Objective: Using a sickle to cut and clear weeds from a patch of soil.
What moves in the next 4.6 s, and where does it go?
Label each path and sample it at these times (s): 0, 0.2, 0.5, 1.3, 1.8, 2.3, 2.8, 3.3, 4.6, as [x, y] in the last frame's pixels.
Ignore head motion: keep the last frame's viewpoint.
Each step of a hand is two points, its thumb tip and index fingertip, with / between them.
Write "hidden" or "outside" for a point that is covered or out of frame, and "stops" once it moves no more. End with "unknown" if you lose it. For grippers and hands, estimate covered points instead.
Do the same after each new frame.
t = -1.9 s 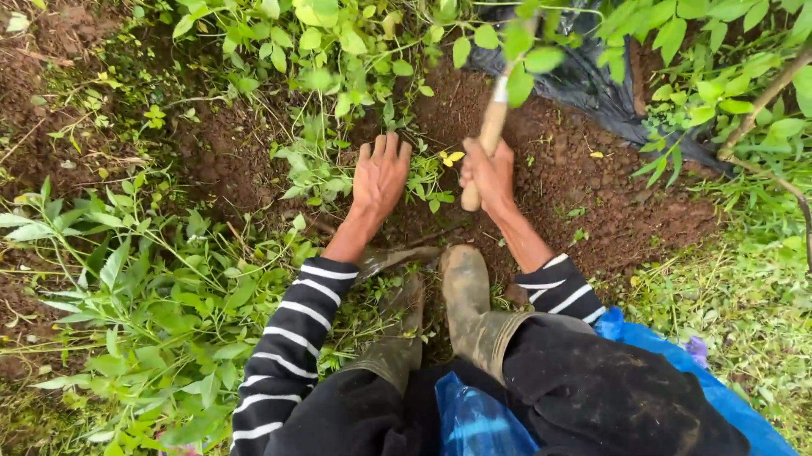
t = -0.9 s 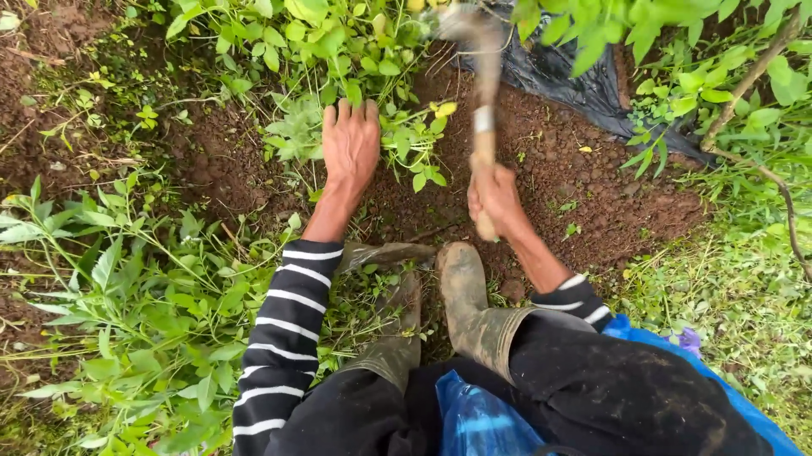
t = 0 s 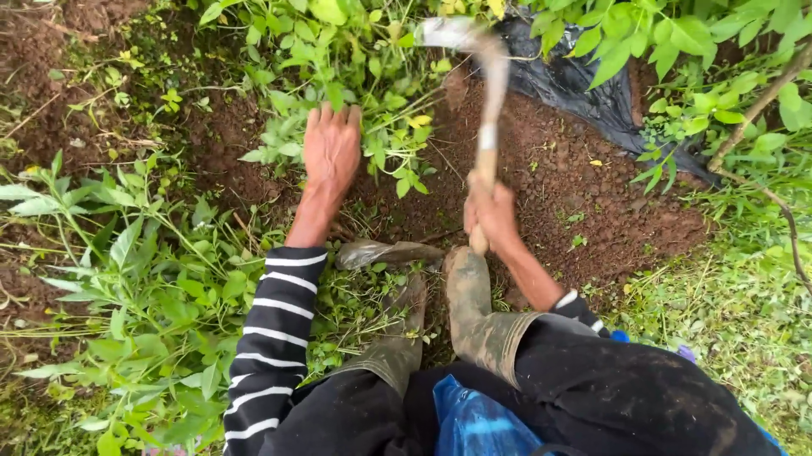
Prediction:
sickle with wooden handle: [488, 137] [461, 142] [469, 127] [450, 137] [472, 98] [446, 86] [432, 126] [510, 129] [489, 145]
bunch of leafy green weeds: [336, 111] [338, 113] [339, 117] [334, 123] [324, 131] [331, 145] [335, 155] [360, 167] [340, 171]
left hand: [348, 124]/[350, 119] [349, 131]/[350, 123] [350, 137]/[350, 125] [342, 143]/[345, 130] [334, 157]/[337, 146] [339, 175]/[341, 170] [355, 177]/[357, 158] [373, 204]/[377, 193] [353, 201]/[352, 209]
right hand: [471, 182]/[465, 196] [461, 177]/[462, 189] [459, 178]/[459, 181] [456, 182]/[456, 184] [450, 156]/[450, 160] [442, 154]/[442, 157] [442, 178]/[444, 179] [482, 171]/[476, 184] [487, 178]/[478, 199]

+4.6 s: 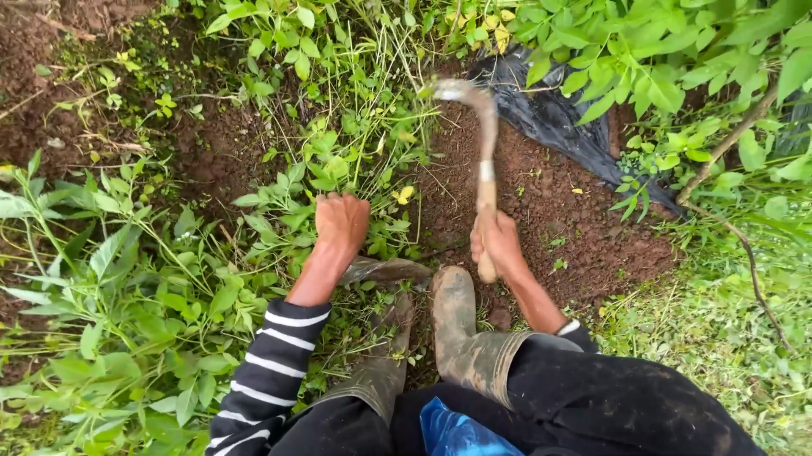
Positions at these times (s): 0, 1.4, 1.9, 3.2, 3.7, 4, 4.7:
sickle with wooden handle: [486, 171] [487, 154] [481, 138] [481, 126] [489, 119] [486, 132] [476, 167]
left hand: [347, 218]/[346, 226] [355, 217]/[357, 218] [360, 217]/[365, 212] [357, 216]/[365, 208] [353, 216]/[361, 209] [352, 216]/[361, 209] [347, 213]/[358, 200]
right hand: [483, 202]/[473, 222] [478, 193]/[466, 212] [479, 170]/[469, 187] [473, 155]/[464, 173] [478, 156]/[467, 173] [481, 164]/[470, 184] [469, 196]/[460, 217]

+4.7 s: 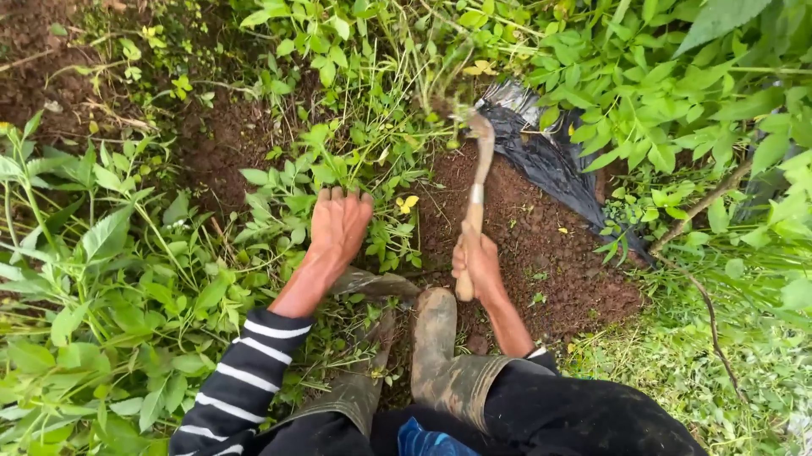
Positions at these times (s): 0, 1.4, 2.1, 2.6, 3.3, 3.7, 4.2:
sickle with wooden handle: [477, 194] [494, 184] [488, 160] [494, 162] [507, 176] [511, 154] [498, 173]
bunch of leafy green weeds: [332, 182] [363, 158] [365, 159] [373, 137] [368, 145] [362, 147] [359, 155]
left hand: [344, 222]/[355, 211] [395, 177]/[404, 163] [398, 207]/[387, 178] [406, 158]/[400, 156] [399, 171]/[415, 143] [389, 172]/[411, 143] [387, 174]/[401, 161]
right hand: [467, 221]/[456, 240] [478, 209]/[472, 221] [476, 187]/[476, 198] [477, 200]/[483, 200] [491, 204]/[480, 216] [496, 180]/[487, 197] [494, 195]/[480, 214]

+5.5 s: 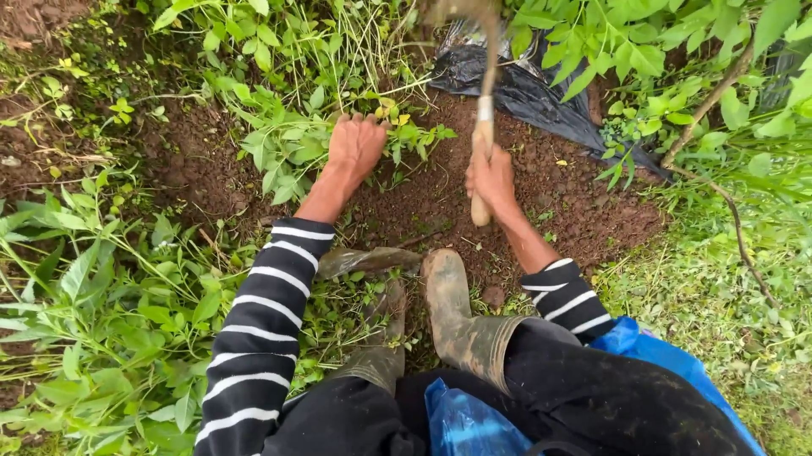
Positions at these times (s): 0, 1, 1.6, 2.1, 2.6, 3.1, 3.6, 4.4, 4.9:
sickle with wooden handle: [486, 109] [483, 126] [453, 158] [481, 159] [484, 160] [472, 167] [448, 188] [460, 156] [485, 136]
bunch of leafy green weeds: [324, 130] [324, 132] [313, 133] [316, 132] [305, 130] [307, 131] [313, 134] [260, 128] [262, 129]
left hand: [368, 140]/[371, 143] [359, 143]/[374, 141] [354, 143]/[366, 138] [353, 145]/[366, 142] [346, 145]/[358, 144] [347, 145]/[359, 141] [368, 162]/[407, 106] [318, 126]/[322, 130] [317, 130]/[328, 131]
right hand: [479, 147]/[467, 165] [477, 151]/[464, 178] [458, 181]/[450, 205] [483, 183]/[472, 210] [480, 189]/[467, 212] [472, 188]/[463, 217] [460, 209]/[458, 236] [459, 183]/[456, 200] [465, 177]/[461, 186]

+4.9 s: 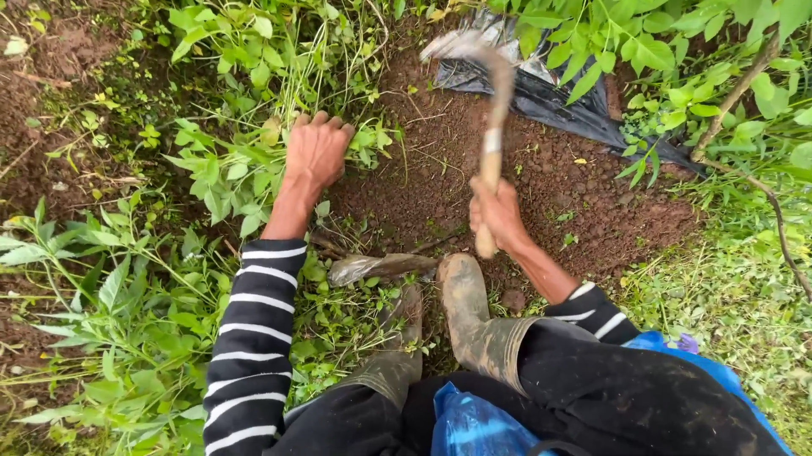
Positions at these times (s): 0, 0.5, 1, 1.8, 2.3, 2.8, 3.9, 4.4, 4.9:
sickle with wooden handle: [492, 142] [480, 165] [467, 170] [481, 144] [441, 154] [482, 135] [442, 145] [471, 123] [445, 160]
bunch of leafy green weeds: [277, 147] [273, 156] [277, 160] [267, 163] [273, 189] [274, 203] [289, 204] stops
left hand: [329, 145]/[340, 145] [328, 153]/[338, 146] [326, 150]/[338, 150] [318, 153]/[329, 158] [326, 195]/[327, 181] [326, 204]/[323, 205] [343, 209]/[335, 207] [340, 208]/[342, 206] [346, 206]/[348, 208]
right hand: [473, 184]/[471, 193] [465, 204]/[465, 212] [464, 205]/[466, 211] [454, 194]/[454, 193] [445, 195]/[445, 199] [459, 187]/[459, 184] [442, 190]/[443, 190] [442, 182]/[445, 178] [441, 211]/[444, 209]

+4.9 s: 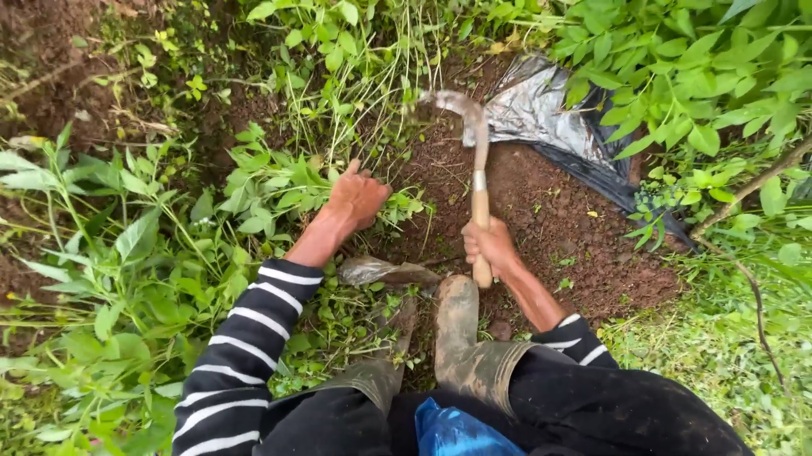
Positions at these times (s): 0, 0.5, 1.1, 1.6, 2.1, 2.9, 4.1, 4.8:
sickle with wooden handle: [480, 181] [480, 172] [482, 179] [457, 223] [519, 171] [423, 190] [434, 166] [404, 180]
bunch of leafy green weeds: [317, 189] [318, 188] [319, 185] [336, 177] [315, 165] [279, 203] [283, 211] [284, 211]
left hand: [368, 202]/[369, 205] [371, 198]/[370, 203] [368, 198]/[373, 198] [399, 186]/[428, 161] [364, 189]/[371, 162] [311, 206]/[313, 185] [313, 225]/[324, 202] [313, 217]/[326, 205]
right hand: [464, 229]/[468, 227] [462, 222]/[465, 219] [462, 231]/[465, 227] [457, 274]/[461, 272] [509, 209]/[495, 215] [431, 245]/[432, 239] [427, 228]/[428, 223] [417, 229]/[423, 223]

